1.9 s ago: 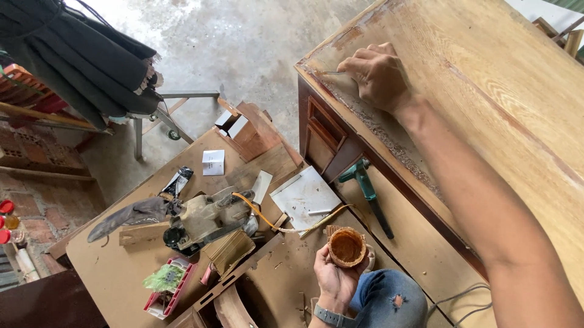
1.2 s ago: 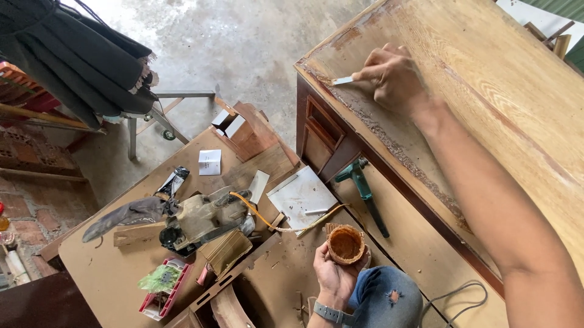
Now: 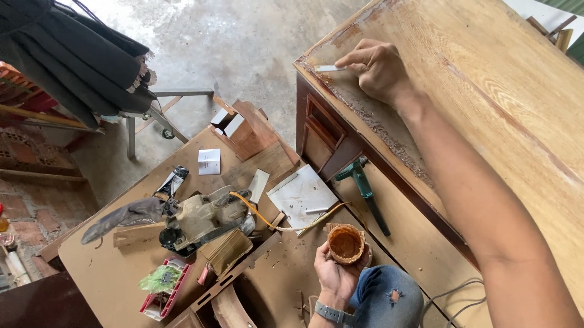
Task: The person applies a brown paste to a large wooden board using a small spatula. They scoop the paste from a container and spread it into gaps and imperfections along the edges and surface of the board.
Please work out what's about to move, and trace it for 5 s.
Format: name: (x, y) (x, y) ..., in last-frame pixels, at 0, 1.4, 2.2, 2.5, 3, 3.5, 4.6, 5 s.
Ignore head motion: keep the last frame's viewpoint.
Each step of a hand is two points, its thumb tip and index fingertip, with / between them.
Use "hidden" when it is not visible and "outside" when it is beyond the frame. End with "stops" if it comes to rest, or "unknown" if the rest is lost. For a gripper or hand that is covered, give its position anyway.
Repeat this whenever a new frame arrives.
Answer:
small metal spatula: (329, 68) (355, 241) (359, 245) (356, 245) (358, 261) (385, 255) (419, 171) (369, 88)
round container of brown paste: (346, 243) (340, 237) (326, 235) (322, 226) (326, 221) (352, 233) (361, 234) (364, 236)
left hand: (330, 241)/(349, 232) (317, 231)/(330, 223) (306, 226)/(323, 219) (296, 219)/(313, 207) (302, 216)/(310, 201) (330, 228)/(342, 220) (340, 229)/(356, 220) (343, 233)/(358, 224)
right hand: (349, 65)/(339, 64) (390, 249)/(371, 248) (372, 246)/(365, 243) (366, 247)/(365, 246) (362, 249)/(361, 258) (394, 258)/(396, 251) (434, 180)/(428, 173) (383, 89)/(376, 87)

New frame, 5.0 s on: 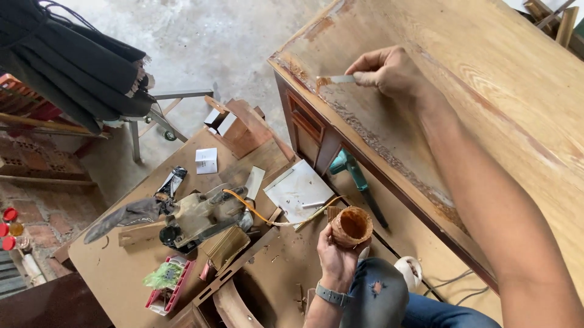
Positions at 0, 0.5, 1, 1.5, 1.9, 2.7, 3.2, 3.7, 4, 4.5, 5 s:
small metal spatula: (343, 79) (321, 64) (323, 75) (322, 80) (325, 75) (315, 76) (338, 92) (312, 78) (321, 82) (337, 93) (326, 82)
round container of brown paste: (350, 227) (344, 222) (340, 221) (337, 220) (336, 220) (332, 221) stops
left hand: (330, 224)/(344, 215) (324, 222)/(337, 210) (319, 221)/(333, 209) (316, 221)/(330, 209) (317, 220)/(331, 209) (313, 221)/(328, 210) stops
right hand: (357, 80)/(349, 78) (334, 61)/(326, 63) (341, 68)/(322, 70) (347, 74)/(326, 76) (353, 60)/(336, 68) (336, 63)/(324, 71) (356, 81)/(346, 85) (334, 59)/(322, 68) (339, 64)/(331, 73) (357, 75)/(346, 84) (362, 67)/(337, 71)

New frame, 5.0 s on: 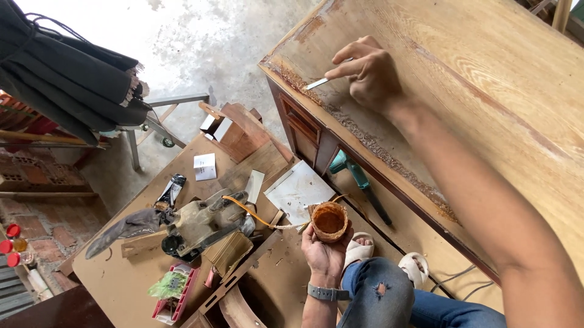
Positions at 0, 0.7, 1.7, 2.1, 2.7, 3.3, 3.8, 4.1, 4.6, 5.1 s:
small metal spatula: (318, 83) (341, 101) (328, 100) (335, 113) (327, 101) (345, 152) (338, 220) (335, 236) (331, 262) (353, 242)
round container of brown paste: (329, 220) (330, 222) (330, 221) (331, 222) (330, 221) (329, 219) (319, 226) (315, 226) (316, 235) (324, 220)
left hand: (313, 224)/(328, 211) (314, 224)/(328, 212) (313, 224)/(328, 211) (314, 224)/(327, 211) (313, 223)/(327, 210) (308, 222)/(323, 210) (295, 225)/(309, 210) (288, 227)/(300, 212) (292, 240)/(293, 205) (301, 223)/(311, 204)
right hand: (355, 66)/(329, 71) (355, 95)/(350, 94) (351, 100)/(336, 97) (379, 120)/(346, 117) (376, 122)/(339, 106) (386, 177)/(360, 166) (354, 236)/(346, 240) (354, 251)/(350, 258) (330, 266)/(326, 253) (366, 249)/(363, 241)

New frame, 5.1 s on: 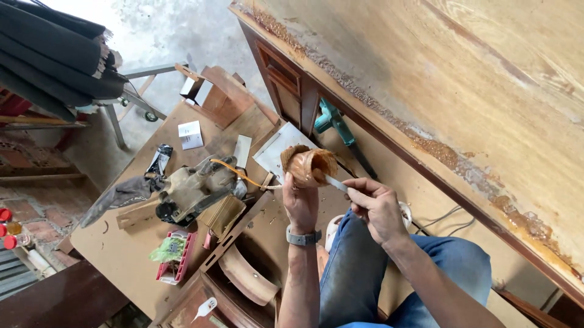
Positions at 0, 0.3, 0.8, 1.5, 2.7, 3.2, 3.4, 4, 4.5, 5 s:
small metal spatula: (337, 184) (344, 179) (363, 143) (326, 37) (339, 47) (322, 37) (318, 42) (307, 45) (299, 48) (305, 42)
round container of brown paste: (309, 167) (317, 168) (328, 172) stops
left hand: (287, 171)/(295, 152) (295, 172)/(305, 155) (299, 176)/(317, 158) (303, 176)/(314, 158) (299, 174)/(313, 156) stops
right hand: (349, 189)/(346, 182) (356, 187)/(353, 181) (380, 151)/(373, 143) (336, 38)/(332, 33) (367, 39)/(355, 42) (335, 39)/(335, 33) (323, 42)/(328, 42) (319, 55)/(318, 63) (327, 43)/(312, 44) (324, 41)/(317, 33)

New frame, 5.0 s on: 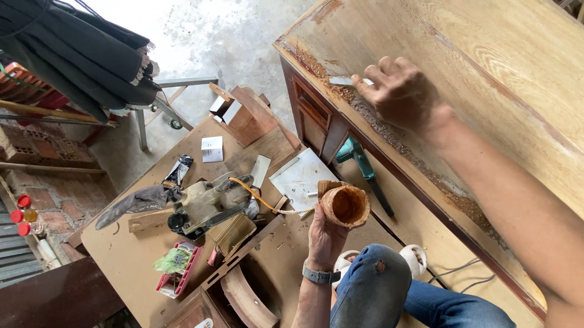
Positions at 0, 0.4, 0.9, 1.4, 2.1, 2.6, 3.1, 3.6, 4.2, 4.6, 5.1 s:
small metal spatula: (343, 81) (346, 72) (345, 65) (338, 78) (371, 103) (364, 89) (376, 98) (369, 104) (394, 127) (380, 221) (374, 217)
left hand: (318, 207)/(334, 190) (318, 207)/(334, 190) (316, 206)/(332, 189) (317, 205)/(334, 188) (316, 205)/(334, 189) (316, 204)/(334, 188) (318, 205)/(335, 188) (315, 204)/(333, 188) (309, 199)/(333, 185) (316, 199)/(336, 187) (332, 209)/(333, 185)
right hand: (362, 82)/(356, 73) (369, 69)/(364, 69) (363, 62)/(359, 60) (375, 73)/(352, 76) (419, 100)/(386, 100) (396, 86)/(378, 88) (408, 93)/(392, 96) (410, 97)/(383, 103) (427, 134)/(406, 137) (403, 227)/(390, 223) (367, 237)/(365, 239)

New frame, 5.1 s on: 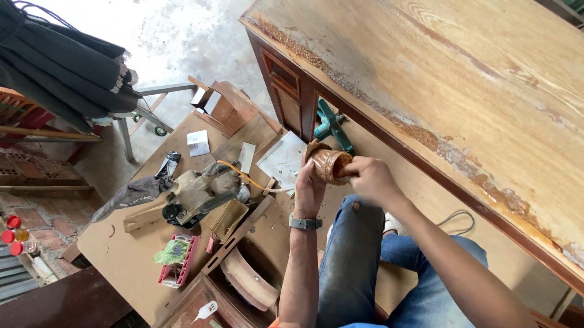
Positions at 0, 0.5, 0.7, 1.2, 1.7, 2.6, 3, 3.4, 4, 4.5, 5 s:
small metal spatula: (346, 157) (342, 158) (345, 133) (333, 48) (326, 54) (343, 67) (332, 148) (328, 151) (324, 154) (337, 127) outside
round container of brown paste: (329, 165) (317, 158) (317, 156) (317, 157) (316, 158) (313, 156) (308, 155) (315, 160) (306, 154) (311, 151) (322, 153)
left hand: (311, 162)/(311, 143) (295, 159)/(308, 145) (294, 159)/(311, 146) (293, 160)/(311, 147) (293, 160)/(311, 148) (291, 158)/(308, 146) (287, 157)/(303, 145) (297, 161)/(296, 148) (282, 158)/(297, 146) (286, 155)/(304, 143) (299, 158)/(311, 144)
right hand: (345, 180)/(343, 182) (352, 161)/(347, 156) (356, 135)/(351, 128) (344, 55)/(334, 45) (347, 54)/(337, 60) (364, 74)/(354, 70) (346, 150)/(340, 149) (340, 168)/(333, 173) (333, 154)/(329, 151) (346, 129)/(339, 123) (367, 9)/(364, 2)

